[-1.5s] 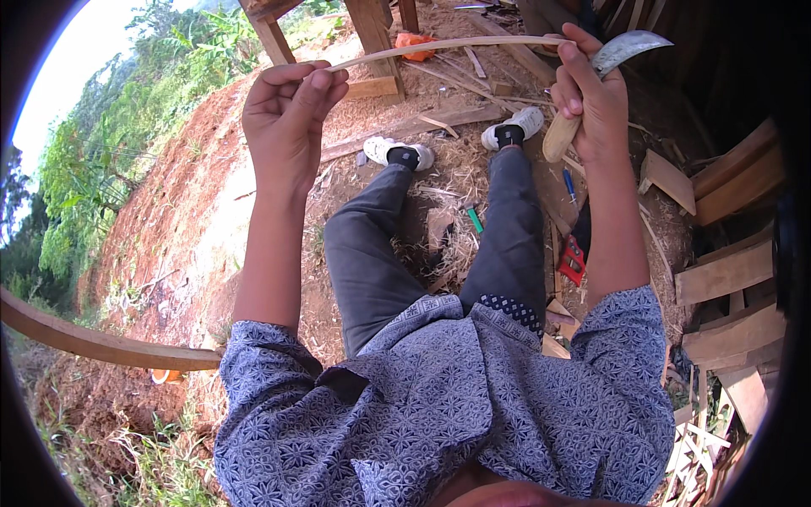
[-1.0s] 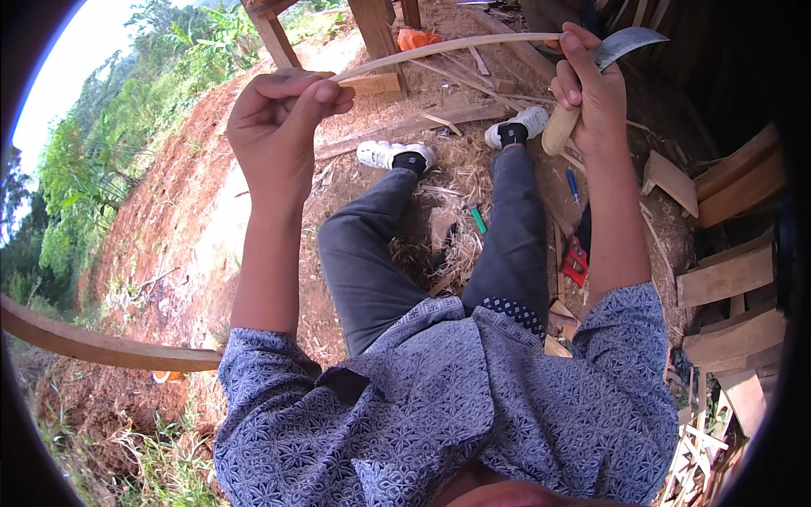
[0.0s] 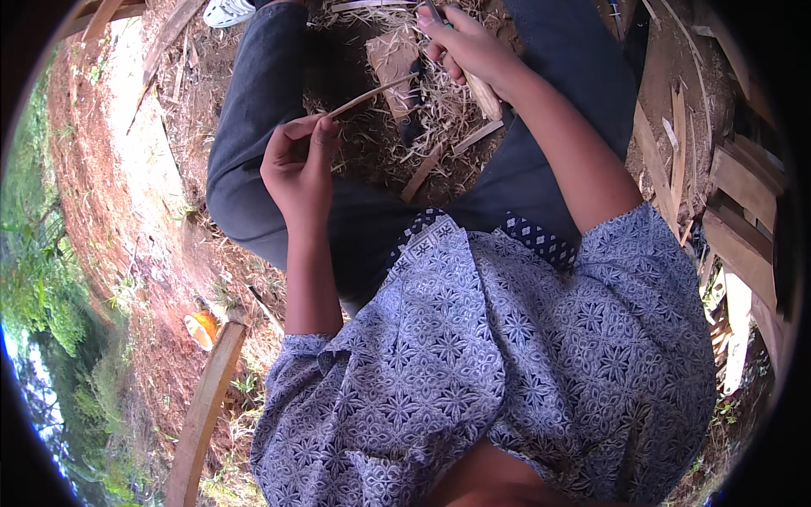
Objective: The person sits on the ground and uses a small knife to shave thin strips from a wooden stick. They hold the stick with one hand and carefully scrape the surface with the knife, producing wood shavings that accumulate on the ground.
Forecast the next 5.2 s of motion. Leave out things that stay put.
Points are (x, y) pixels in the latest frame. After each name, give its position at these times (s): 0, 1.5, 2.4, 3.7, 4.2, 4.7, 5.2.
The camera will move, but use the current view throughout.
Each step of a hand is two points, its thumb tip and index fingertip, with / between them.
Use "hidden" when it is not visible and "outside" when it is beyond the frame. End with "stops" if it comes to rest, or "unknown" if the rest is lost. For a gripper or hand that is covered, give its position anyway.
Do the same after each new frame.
thin wooden stick: (369, 95) (376, 106) (397, 104) (409, 100) (409, 98) (403, 101) (394, 99)
curved knife with wooden handle: (459, 53) (424, 98) (425, 118) (437, 101) (446, 71) (427, 87) (441, 79)
left hand: (322, 121)/(322, 123) (368, 133)/(359, 140) (412, 147)/(412, 142) (414, 139)/(422, 131) (416, 129)/(417, 129) (409, 126)/(406, 129) (396, 123)/(391, 128)
right hand: (420, 23)/(421, 30) (409, 90)/(397, 85) (430, 116)/(439, 114) (436, 103)/(445, 101) (437, 71)/(446, 67) (424, 86)/(434, 85) (392, 84)/(407, 87)

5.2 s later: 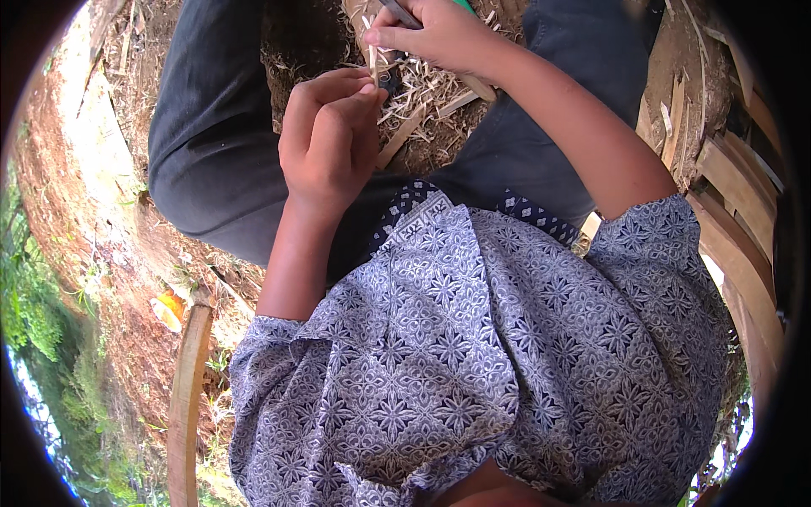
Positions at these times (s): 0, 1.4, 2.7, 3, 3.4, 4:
thin wooden stick: (373, 55) (361, 58) (371, 43) (365, 49) (382, 45) (351, 48)
curved knife with wooden handle: (427, 34) (393, 43) (420, 28) (395, 40) (415, 24) (384, 41)
left hand: (373, 85)/(368, 91) (359, 83)/(351, 92) (360, 74)/(356, 81) (358, 79)/(355, 86) (380, 87)/(384, 92) (336, 69)/(332, 75)
right hand: (367, 37)/(385, 42) (394, 46)/(402, 48) (411, 26)/(419, 28) (387, 43)/(392, 43) (413, 12)/(423, 15) (380, 43)/(387, 42)

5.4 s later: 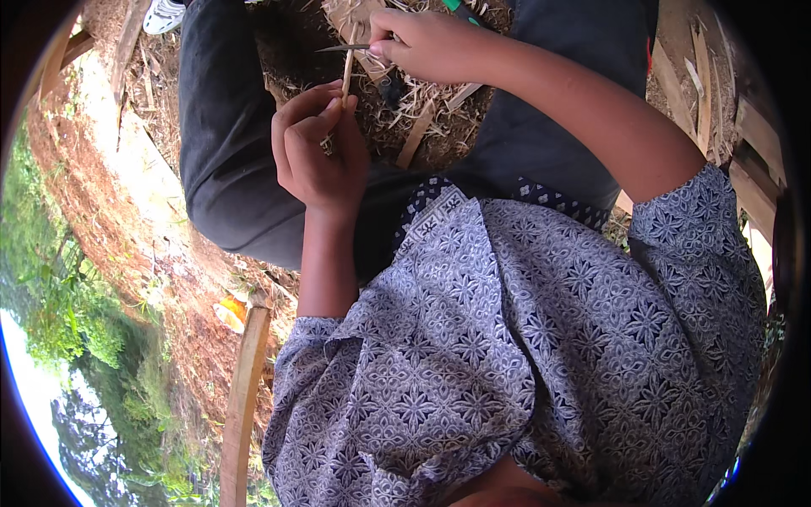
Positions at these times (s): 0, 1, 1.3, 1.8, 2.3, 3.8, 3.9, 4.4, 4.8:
thin wooden stick: (348, 67) (329, 71) (347, 63) (341, 70) (326, 71) (321, 67) (324, 66) (335, 68) (344, 68)
curved knife with wooden handle: (380, 47) (355, 72) (404, 26) (361, 58) (359, 58) (356, 66) (354, 70) (374, 26) (364, 74)
left hand: (346, 92)/(335, 106) (326, 90)/(314, 104) (349, 87)/(335, 105) (345, 90)/(331, 105) (326, 91)/(310, 109) (312, 94)/(296, 115) (314, 93)/(298, 114) (334, 91)/(318, 112) (351, 94)/(335, 112)
right hand: (375, 46)/(384, 43) (353, 72)/(368, 66) (391, 27)/(399, 25) (362, 53)/(368, 49) (359, 54)/(370, 53) (357, 64)/(366, 62) (357, 64)/(365, 62) (371, 30)/(381, 29) (365, 77)/(369, 72)

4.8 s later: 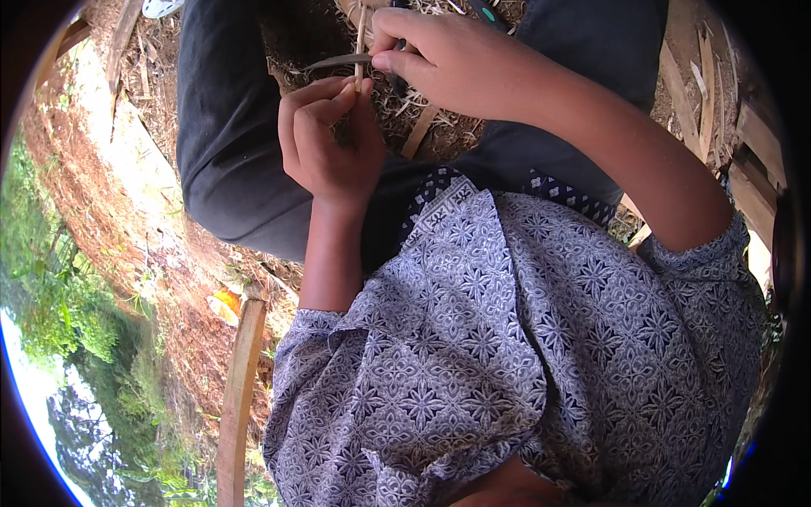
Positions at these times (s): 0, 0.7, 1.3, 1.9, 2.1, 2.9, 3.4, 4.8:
curved knife with wooden handle: (379, 58) (388, 54) (428, 24) (380, 56) (374, 44) (389, 27) (378, 42) (392, 7)
left hand: (365, 78)/(350, 96) (354, 77)/(338, 98) (348, 78)/(330, 99) (367, 77)/(348, 97) (378, 81)/(362, 100) (375, 80)/(359, 99) (360, 81)/(343, 100) (369, 81)/(354, 88)
right hand: (380, 61)/(383, 56) (387, 49)/(393, 45) outside (379, 55)/(389, 50) (384, 36)/(391, 33) (387, 26)/(395, 23) (378, 40)/(386, 38) (381, 6)/(389, 6)

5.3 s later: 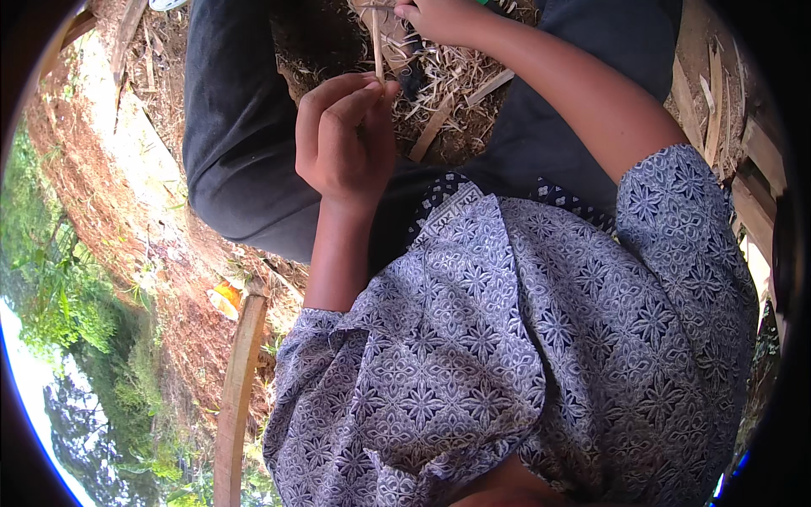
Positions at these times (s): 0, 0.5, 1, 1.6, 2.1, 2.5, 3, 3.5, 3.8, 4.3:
curved knife with wooden handle: (402, 9) (402, 46) (429, 13) (424, 12) (387, 55) (388, 37) (400, 44) (410, 3) (414, 28) (431, 26)
left hand: (391, 80)/(374, 88) (378, 78)/(362, 86) (382, 81)/(365, 86) (373, 78)/(356, 85) (367, 79)/(350, 85) (360, 77)/(346, 83) (382, 81)/(367, 86) (411, 85)/(389, 85) (415, 84)/(390, 82) (412, 84)/(385, 86)
right hand: (398, 8)/(405, 8) (401, 46)/(407, 43) (398, 1)/(404, 2) outside (388, 51)/(398, 44) (399, 33)/(408, 30) (397, 45)/(405, 44) (408, 5)/(417, 10) (410, 30)/(417, 28) (416, 26)/(428, 29)

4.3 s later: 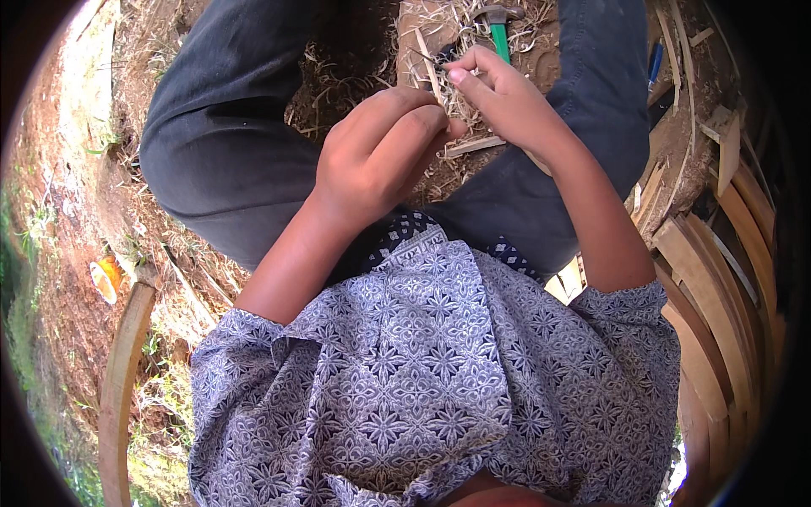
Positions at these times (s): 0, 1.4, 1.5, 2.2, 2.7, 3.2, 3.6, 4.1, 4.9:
curved knife with wooden handle: (460, 76) (460, 53) (450, 56) (452, 51) (457, 36) (453, 34) (447, 35) (458, 46) (461, 31)
right hand: (452, 70)/(452, 76) (454, 44)/(460, 47) (443, 53)/(450, 53) (449, 49)/(452, 45) (454, 35)/(455, 37) (453, 32)/(454, 31) (444, 35)/(447, 33) (456, 44)/(459, 44) (459, 29)/(461, 29)

